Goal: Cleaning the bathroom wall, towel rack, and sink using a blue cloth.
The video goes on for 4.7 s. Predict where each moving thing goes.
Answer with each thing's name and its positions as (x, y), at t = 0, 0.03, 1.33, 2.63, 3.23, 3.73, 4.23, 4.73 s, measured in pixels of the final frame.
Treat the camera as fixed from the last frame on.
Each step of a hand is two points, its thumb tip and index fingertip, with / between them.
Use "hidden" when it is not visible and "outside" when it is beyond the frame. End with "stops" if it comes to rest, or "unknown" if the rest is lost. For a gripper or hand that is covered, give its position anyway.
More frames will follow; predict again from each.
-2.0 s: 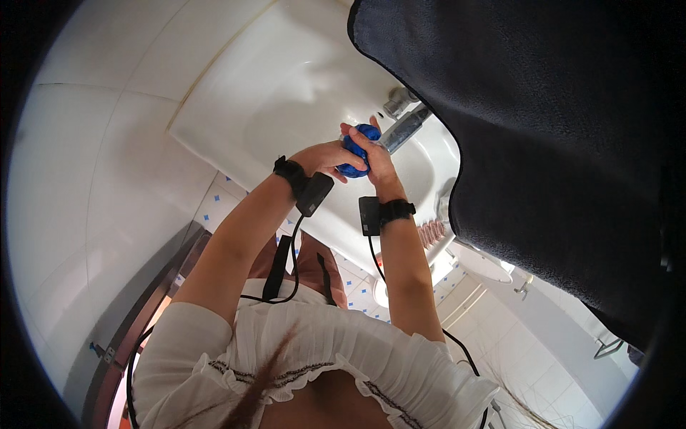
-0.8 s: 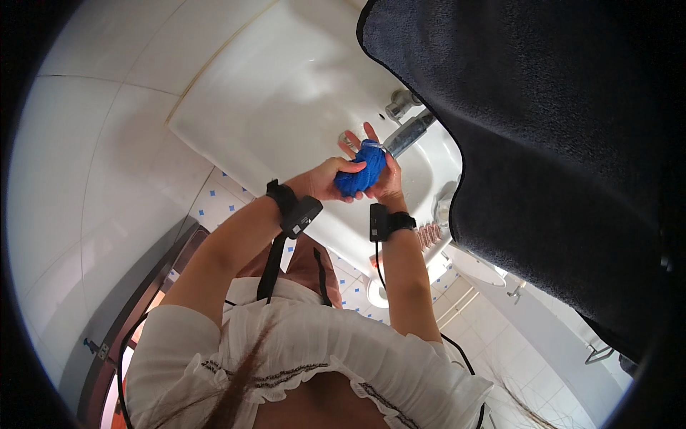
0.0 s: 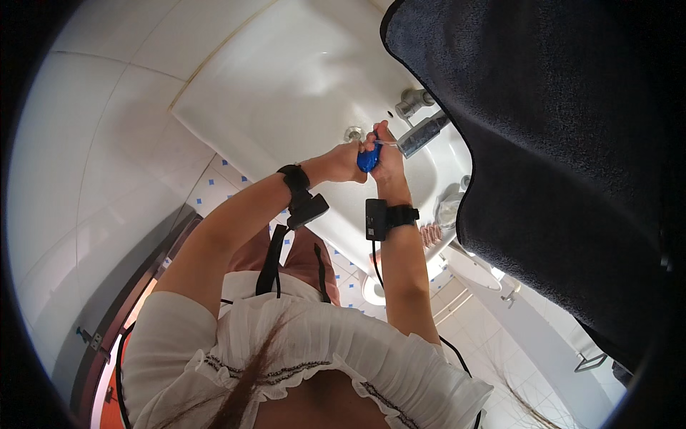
blue cloth: (368, 158) (368, 158) (377, 161) (377, 150) (367, 137) (364, 175) (340, 154) (347, 130)
left hand: (364, 179)/(363, 157) (366, 177)/(364, 154) (386, 144)/(392, 159) (367, 159)/(366, 145) (373, 163)/(369, 157) (371, 180)/(382, 189) (347, 177)/(344, 175) (346, 143)/(341, 129)
right hand: (387, 120)/(375, 129) (387, 120)/(376, 129) (397, 137)/(381, 131) (398, 118)/(387, 127) (416, 135)/(408, 133) (403, 151)/(364, 127) (350, 107)/(338, 114) (371, 89)/(357, 99)

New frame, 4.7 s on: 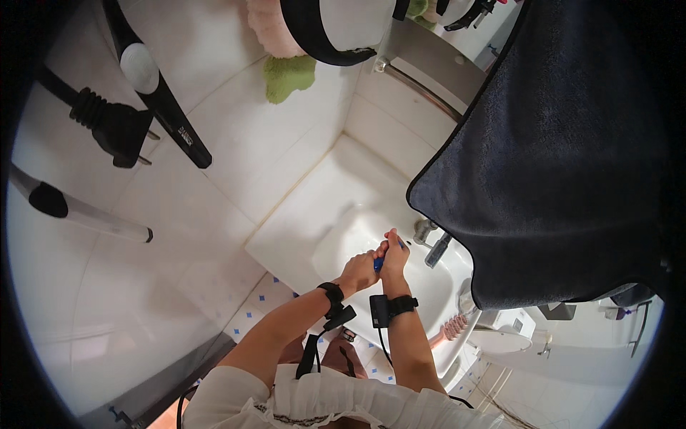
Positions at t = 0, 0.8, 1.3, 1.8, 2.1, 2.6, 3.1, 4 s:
blue cloth: (381, 261) (363, 239) (346, 248) (363, 254) (346, 249) (378, 260) (376, 232) (365, 250)
left hand: (381, 271)/(374, 262) (366, 255)/(350, 239) (332, 221)/(338, 229) (320, 222)/(317, 217) (329, 232)/(325, 237) (340, 243)/(336, 233) (360, 223)/(369, 217) (350, 247)/(359, 245)
right hand: (393, 228)/(384, 237) (381, 220)/(378, 225) (365, 252)/(375, 225) (379, 242)/(373, 225) (359, 255)/(360, 235) (376, 256)/(382, 241) (382, 275)/(379, 263) (357, 257)/(340, 245)

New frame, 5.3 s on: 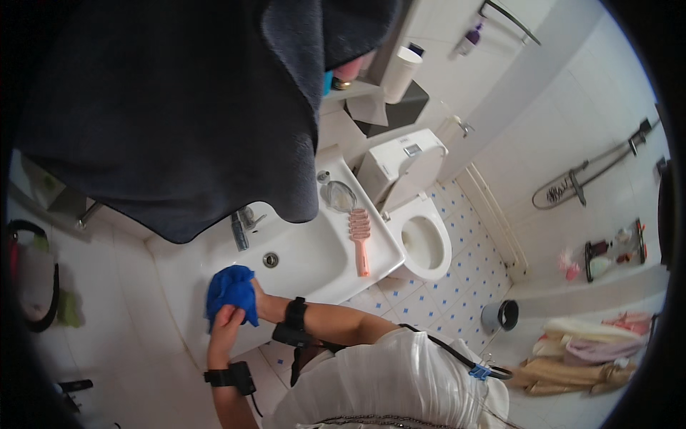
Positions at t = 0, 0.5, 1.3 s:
blue cloth: (232, 293) (320, 287) (452, 215)
left hand: (242, 313)/(244, 305) (317, 306)/(319, 300) (461, 248)/(456, 244)
right hand: (229, 275)/(220, 285) (306, 286)/(302, 286) (459, 197)/(446, 192)

